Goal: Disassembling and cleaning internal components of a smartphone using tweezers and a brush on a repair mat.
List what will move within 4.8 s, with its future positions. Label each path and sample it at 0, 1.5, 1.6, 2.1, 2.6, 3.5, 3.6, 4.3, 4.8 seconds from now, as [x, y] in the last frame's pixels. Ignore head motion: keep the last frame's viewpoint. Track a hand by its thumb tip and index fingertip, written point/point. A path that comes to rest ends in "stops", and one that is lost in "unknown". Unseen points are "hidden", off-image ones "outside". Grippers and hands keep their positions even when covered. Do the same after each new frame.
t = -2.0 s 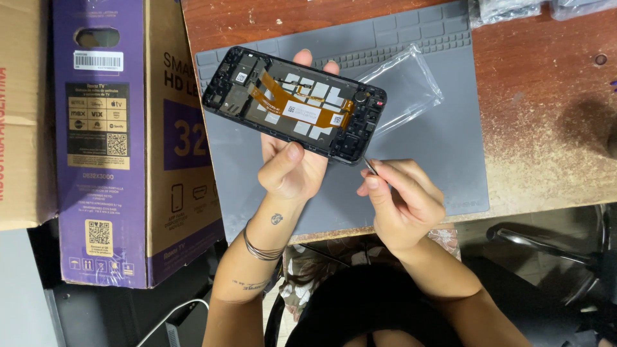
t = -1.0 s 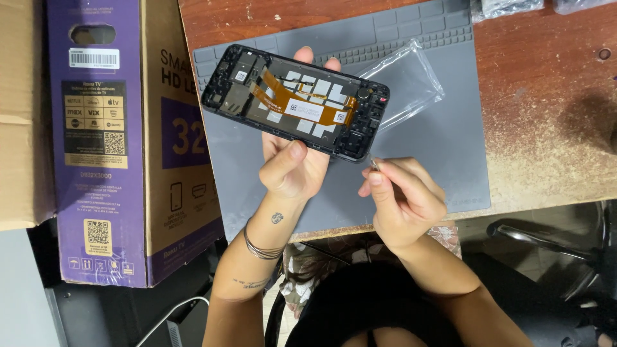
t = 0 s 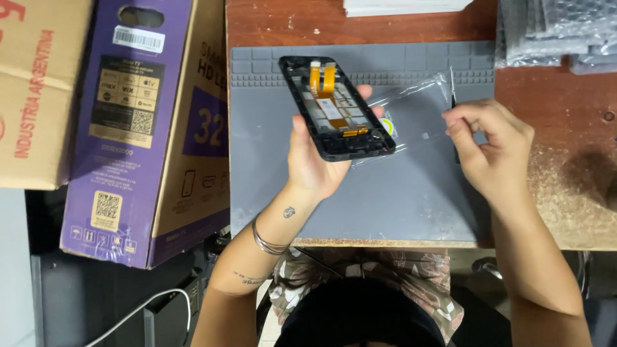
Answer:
opened black smartphone: [335, 108] [389, 132] [390, 134] [395, 141] [396, 142] [396, 144] [396, 143] [399, 146] [402, 147]
thin metal pry tool: [455, 114] [505, 152] [508, 157] [517, 167] [508, 189] [499, 192] [497, 193] [502, 200] [503, 204]
left hand: [298, 120]/[349, 83] [373, 138]/[394, 122] [375, 139]/[396, 119] [379, 147]/[400, 131] [379, 144]/[401, 132] [380, 149]/[400, 130] [382, 148]/[402, 132] [384, 150]/[403, 134] [386, 152]/[407, 141]
right hand: [451, 116]/[448, 119] [474, 172]/[450, 178] [477, 175]/[450, 177] [488, 184]/[465, 184] [495, 186]/[467, 197] [494, 196]/[464, 200] [487, 199]/[462, 199] [482, 206]/[462, 205] [477, 212]/[456, 208]

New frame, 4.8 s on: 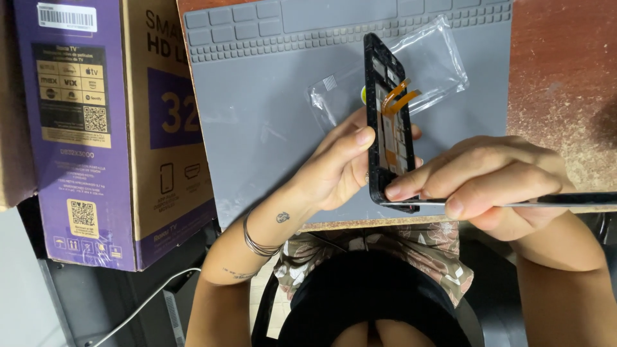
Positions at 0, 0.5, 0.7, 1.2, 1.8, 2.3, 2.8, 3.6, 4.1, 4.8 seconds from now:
opened black smartphone: [390, 123] [393, 128] [393, 128] [392, 130] [395, 129] [394, 127] [392, 127] [347, 110] [315, 97] [323, 89]
thin metal pry tool: [514, 203] [521, 203] [518, 209] [514, 220] [505, 225] [504, 227] [500, 232] [469, 172] [395, 88] [395, 88]
left hand: [370, 133]/[397, 114] [371, 139]/[399, 114] [373, 137]/[401, 112] [371, 137]/[399, 115] [375, 136]/[405, 115] [374, 131]/[402, 114] [372, 128]/[404, 116] [321, 122]/[365, 78] [298, 123]/[325, 64] [336, 113]/[322, 64]
right hand: [480, 214]/[454, 208] [525, 193]/[467, 208] [481, 207]/[466, 211] [480, 216]/[468, 219] [496, 229]/[481, 230] [474, 227]/[479, 234] [477, 241]/[470, 235] [535, 205]/[530, 197] [408, 74]/[409, 63] [399, 145]/[396, 130]

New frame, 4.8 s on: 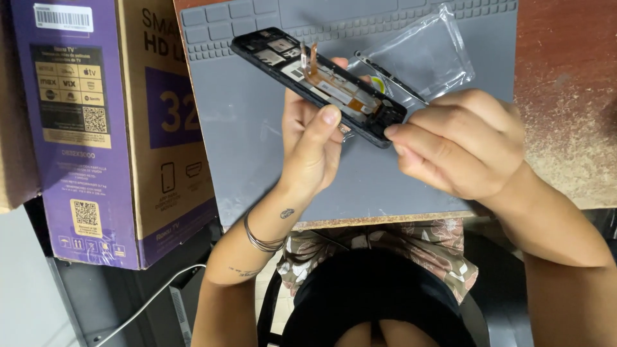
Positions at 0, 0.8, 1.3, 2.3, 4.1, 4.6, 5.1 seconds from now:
opened black smartphone: [320, 86] [326, 96] [313, 92] [333, 100] [309, 89] [312, 90] [296, 95]
left hand: [333, 110]/[320, 59] [323, 118]/[334, 70] [308, 112]/[312, 63] [291, 109]/[353, 68] [273, 102]/[318, 50] [270, 105]/[319, 47] [265, 117]/[313, 59]
right hand: [397, 142]/[395, 127] [411, 145]/[406, 129] [402, 200]/[397, 177] [471, 269]/[446, 253] unknown

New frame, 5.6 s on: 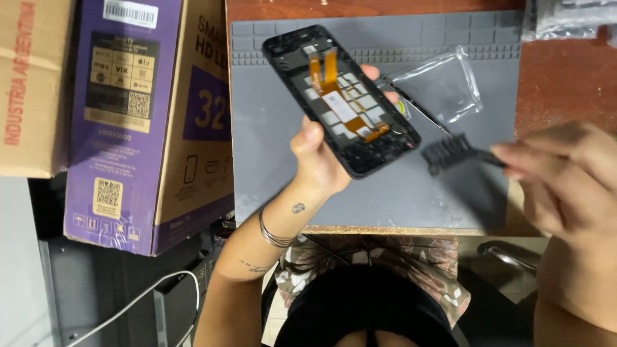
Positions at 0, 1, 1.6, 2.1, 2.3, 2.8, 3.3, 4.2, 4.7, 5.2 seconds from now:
black cleaning brush: [496, 160] [432, 190] [463, 152] [427, 161] [409, 171] [483, 152] [451, 164] [459, 148] [477, 131] [461, 145]
left hand: [320, 127]/[369, 74] [330, 127]/[365, 74] [317, 129]/[340, 69] [321, 124]/[340, 71] [318, 122]/[338, 68] [320, 131]/[338, 71] [332, 141]/[343, 73] [333, 124]/[354, 74] [336, 128]/[354, 74] [339, 128]/[353, 73]
right hand: [508, 156]/[495, 147] [441, 186]/[425, 178] [467, 163]/[468, 146] [435, 168]/[428, 157] [426, 170]/[417, 164] [461, 180]/[455, 143] [457, 178]/[439, 156] [460, 157]/[446, 144] [480, 138]/[461, 138] [467, 146]/[451, 146]

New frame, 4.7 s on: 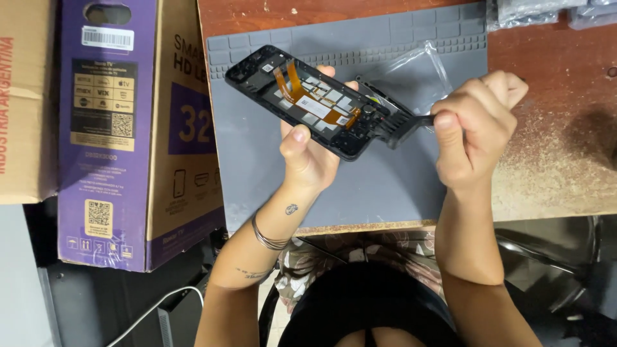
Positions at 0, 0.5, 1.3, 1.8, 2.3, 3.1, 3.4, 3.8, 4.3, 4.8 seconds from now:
opened black smartphone: [307, 102] [304, 99] [307, 100] [303, 103] [301, 104] [298, 106] [295, 112] [297, 107] [296, 102] [291, 97]
black cleaning brush: [439, 119] [425, 133] [434, 125] [438, 125] [422, 140] [439, 123] [438, 124] [435, 124] [425, 127] [441, 51]
left hand: [303, 126]/[317, 73] [306, 126]/[317, 73] [307, 126]/[319, 74] [308, 133]/[317, 76] [307, 136]/[316, 80] [312, 142]/[304, 78] [311, 148]/[305, 83] [311, 141]/[310, 81] [307, 135]/[305, 75] [268, 118]/[294, 67]
right hand: [439, 124]/[427, 127] [427, 133]/[418, 135] [429, 133]/[419, 132] [436, 128]/[425, 134] [424, 146]/[414, 139] [434, 132]/[425, 135] [435, 128]/[423, 131] [430, 132]/[419, 133] [429, 121]/[416, 133] [399, 55]/[417, 57]

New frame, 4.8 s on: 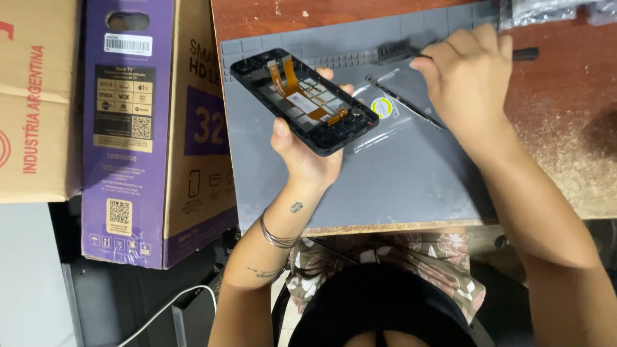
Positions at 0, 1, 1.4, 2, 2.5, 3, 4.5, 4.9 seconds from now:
opened black smartphone: [304, 101] [314, 103] [315, 103] [319, 101] [316, 76] [320, 109] [392, 132] [356, 119]
black cleaning brush: [453, 54] [438, 57] [467, 32] [453, 118] [434, 124] [433, 123] [465, 124] [452, 63]
left hand: [282, 122]/[307, 73] [274, 119]/[329, 77] [276, 118]/[326, 75] [292, 122]/[336, 67] [327, 112]/[320, 80] [352, 114]/[335, 101] [391, 120]/[387, 114] [358, 102]/[357, 101]
right hand: [410, 59]/[429, 61] [414, 65]/[430, 58] [462, 40]/[472, 32] [470, 114]/[449, 117] [428, 139]/[421, 123] [424, 101]/[418, 95] [461, 98]/[458, 99] [440, 76]/[449, 52]

